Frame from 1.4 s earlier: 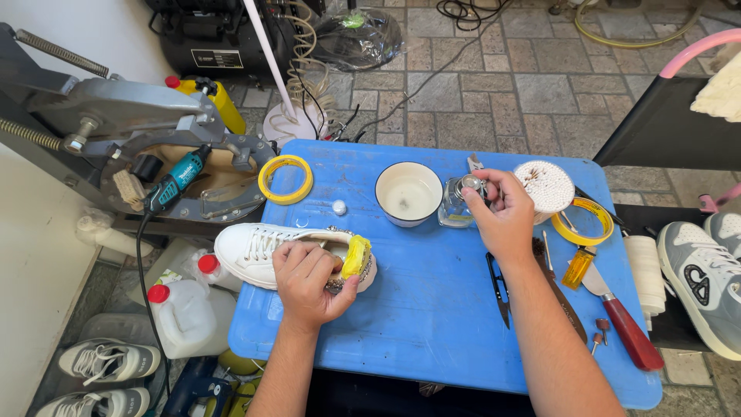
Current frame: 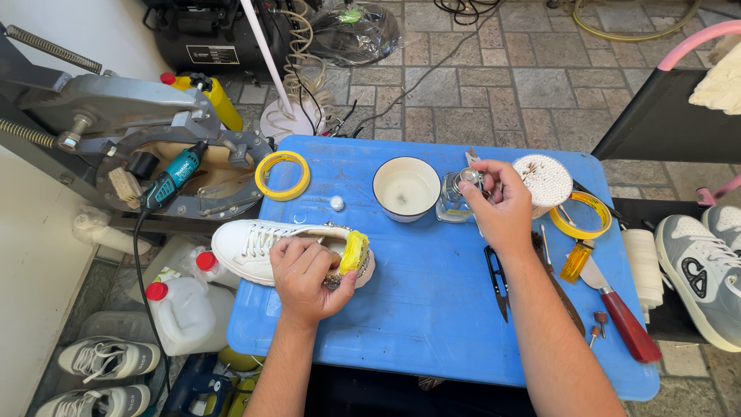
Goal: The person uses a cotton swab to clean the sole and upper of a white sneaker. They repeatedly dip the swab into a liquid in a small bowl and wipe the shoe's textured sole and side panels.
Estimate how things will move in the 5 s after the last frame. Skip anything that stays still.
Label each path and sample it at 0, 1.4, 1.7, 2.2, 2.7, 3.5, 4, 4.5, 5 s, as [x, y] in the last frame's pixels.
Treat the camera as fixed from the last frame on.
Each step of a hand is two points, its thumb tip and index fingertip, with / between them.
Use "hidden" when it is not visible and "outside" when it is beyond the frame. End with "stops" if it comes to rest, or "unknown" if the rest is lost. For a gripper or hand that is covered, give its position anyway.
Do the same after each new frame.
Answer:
white sneaker with jeweled, yellow-taped heel: [287, 251] [283, 249] [280, 258] [280, 264] [282, 270] stops
wooden cotton swab: [483, 188] [497, 177] [505, 179] [462, 222] [384, 263] [380, 260] [379, 260] [377, 263] [383, 260]
left hand: [356, 269]/[336, 266] [364, 251]/[333, 261] [351, 219]/[322, 237] [351, 210]/[324, 228] [357, 220]/[333, 230] [358, 222]/[334, 233] [357, 219]/[334, 232] [358, 220]/[334, 233] [371, 225]/[345, 238]
right hand: [466, 186]/[476, 165] [495, 174]/[510, 170] [503, 177]/[519, 181] [468, 230]/[483, 228] [391, 265]/[386, 260] [383, 261]/[381, 257] [384, 259]/[381, 255] [383, 261]/[380, 257] [389, 260]/[388, 256]

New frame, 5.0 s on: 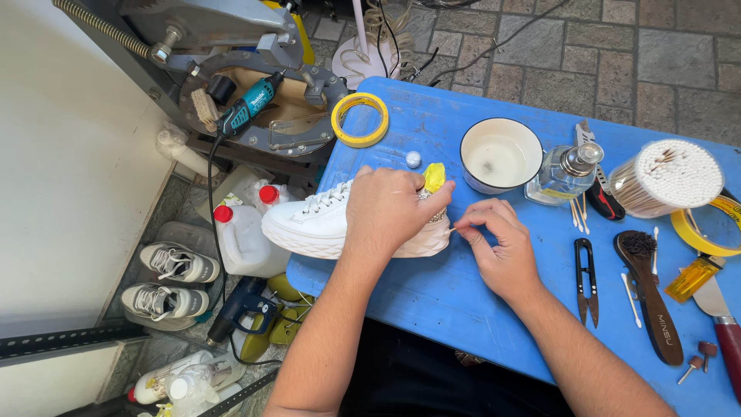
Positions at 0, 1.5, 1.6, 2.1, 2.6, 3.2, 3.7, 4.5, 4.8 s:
wooden cotton swab: [455, 229] [453, 241] [454, 243] [444, 260] [437, 265] [444, 260] [446, 256] stops
right hand: [461, 231]/[461, 226] [458, 248]/[459, 238] [457, 253]/[458, 242] [447, 266]/[445, 259] [438, 267]/[437, 260] [442, 266]/[440, 258] stops

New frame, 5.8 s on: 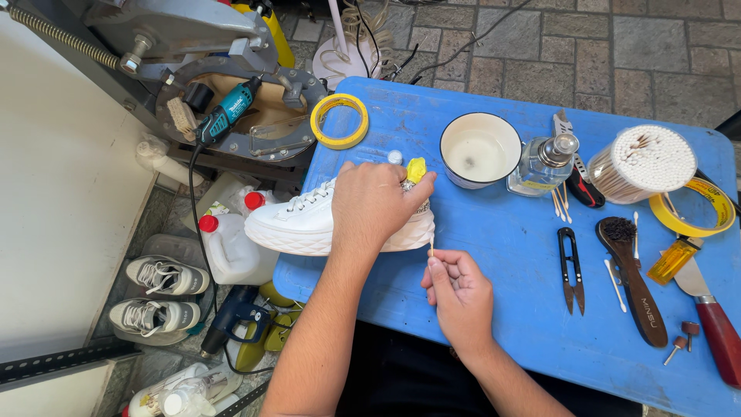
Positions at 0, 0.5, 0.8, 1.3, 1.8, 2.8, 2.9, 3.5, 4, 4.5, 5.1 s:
wooden cotton swab: [432, 250] [432, 249] [430, 251] [420, 248] [426, 224] [427, 223] [432, 223] [428, 234] [430, 235] [418, 244] [425, 243]
left hand: [433, 179]/[398, 189] [434, 179]/[399, 189] [433, 179]/[398, 191] [434, 181]/[399, 192] [401, 187]/[395, 185] stops
right hand: [433, 261]/[429, 255] [432, 262]/[428, 257] [430, 265]/[427, 258] [427, 257]/[426, 247] [431, 229]/[430, 220] [433, 223]/[432, 217] [434, 224]/[432, 218] [435, 233]/[435, 226] [434, 238]/[433, 230] [430, 250]/[430, 240] [434, 248]/[433, 239]

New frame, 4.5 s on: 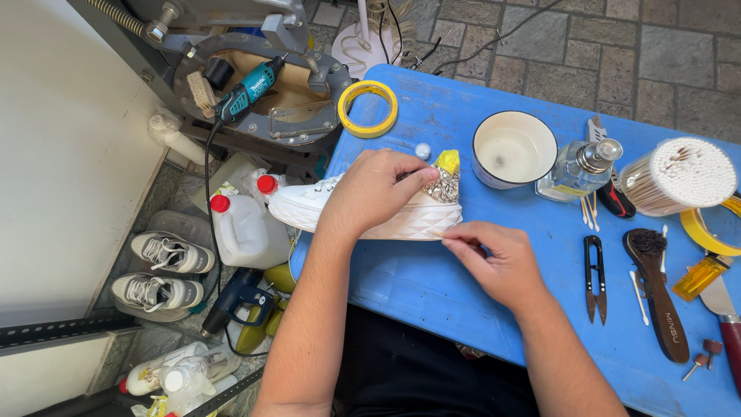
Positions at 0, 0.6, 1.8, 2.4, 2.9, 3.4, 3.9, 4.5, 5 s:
white sneaker with jeweled, yellow-taped heel: [366, 208] [365, 209] [364, 209] [363, 209] [361, 229] [362, 247] [337, 197] [323, 202] [323, 204]
wooden cotton swab: [441, 236] [449, 236] [469, 219] [455, 221] [514, 212] [504, 213] [467, 232] [405, 241] [387, 244]
left hand: [436, 175]/[426, 175] [436, 175]/[428, 174] [434, 177]/[427, 174] [434, 177]/[425, 176] [432, 235]/[423, 222] [471, 248]/[436, 245] [333, 187]/[323, 176] [313, 206]/[312, 187] [309, 211]/[312, 189]
right hand: [453, 244]/[454, 233] [458, 241]/[458, 232] [458, 227]/[460, 221] [457, 225]/[459, 219] [514, 218]/[515, 214] [507, 216]/[507, 213] [470, 239]/[471, 232] [408, 247]/[412, 238] [390, 248]/[394, 240]

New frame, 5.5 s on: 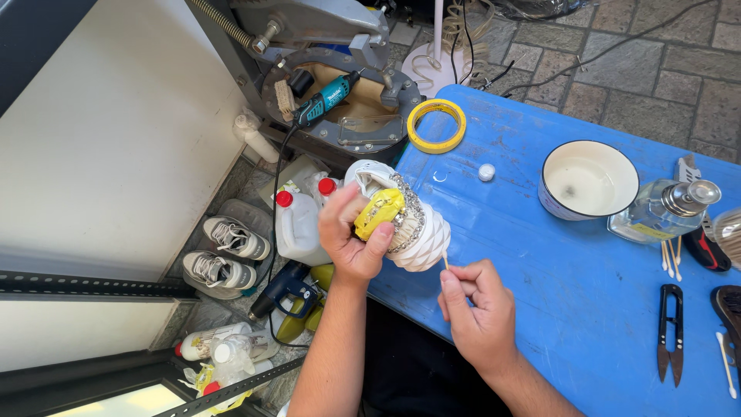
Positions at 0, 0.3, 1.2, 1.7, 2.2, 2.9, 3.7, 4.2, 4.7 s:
white sneaker with jeweled, yellow-taped heel: [398, 217] [398, 217] [410, 221] [461, 256] [456, 256] [500, 283] [484, 297] [497, 311] [498, 307]
wooden cotton swab: [447, 265] [444, 270] [538, 275] [651, 311] [608, 302] [673, 328] outside [627, 281] [572, 216]
left hand: [389, 222]/[360, 187] [391, 223]/[391, 200] [468, 264]/[480, 239] [526, 317]/[529, 274] [341, 225]/[361, 209] [400, 234]/[396, 200] [460, 197]/[484, 170] [526, 204]/[553, 197] [532, 203]/[556, 201]
right hand: [446, 278]/[452, 279] [443, 281]/[449, 285] [543, 289]/[537, 285] [573, 312]/[621, 310] [533, 313]/[589, 296] [618, 334]/[647, 336] [518, 413]/[584, 413] [639, 299]/[634, 295] [586, 226]/[583, 214]

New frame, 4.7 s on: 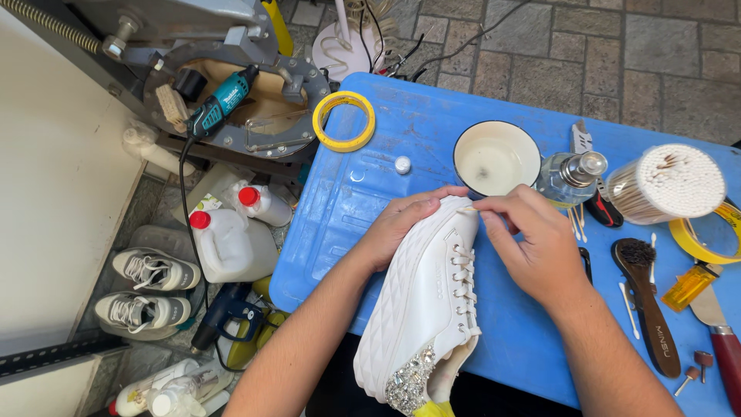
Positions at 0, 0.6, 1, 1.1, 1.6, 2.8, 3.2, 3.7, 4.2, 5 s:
wooden cotton swab: [472, 210] [471, 209] [462, 217] [468, 210] [492, 220] [485, 229] [482, 231] [483, 229] [511, 221] [518, 230]
left hand: [437, 201]/[463, 193] [439, 200]/[465, 193] [439, 201]/[466, 193] [439, 201]/[466, 193] [434, 201]/[460, 193] [429, 201]/[456, 193] [429, 201]/[456, 193] [428, 201]/[455, 193] [419, 218]/[465, 199] [414, 231]/[469, 210]
right hand: [486, 218]/[481, 207] [478, 216]/[475, 206] [473, 218]/[471, 206] [474, 216]/[473, 207] [490, 221]/[488, 215] [475, 229]/[478, 224] [476, 228]/[479, 222] [475, 229]/[478, 224] [524, 225]/[509, 231] [532, 233]/[516, 232]

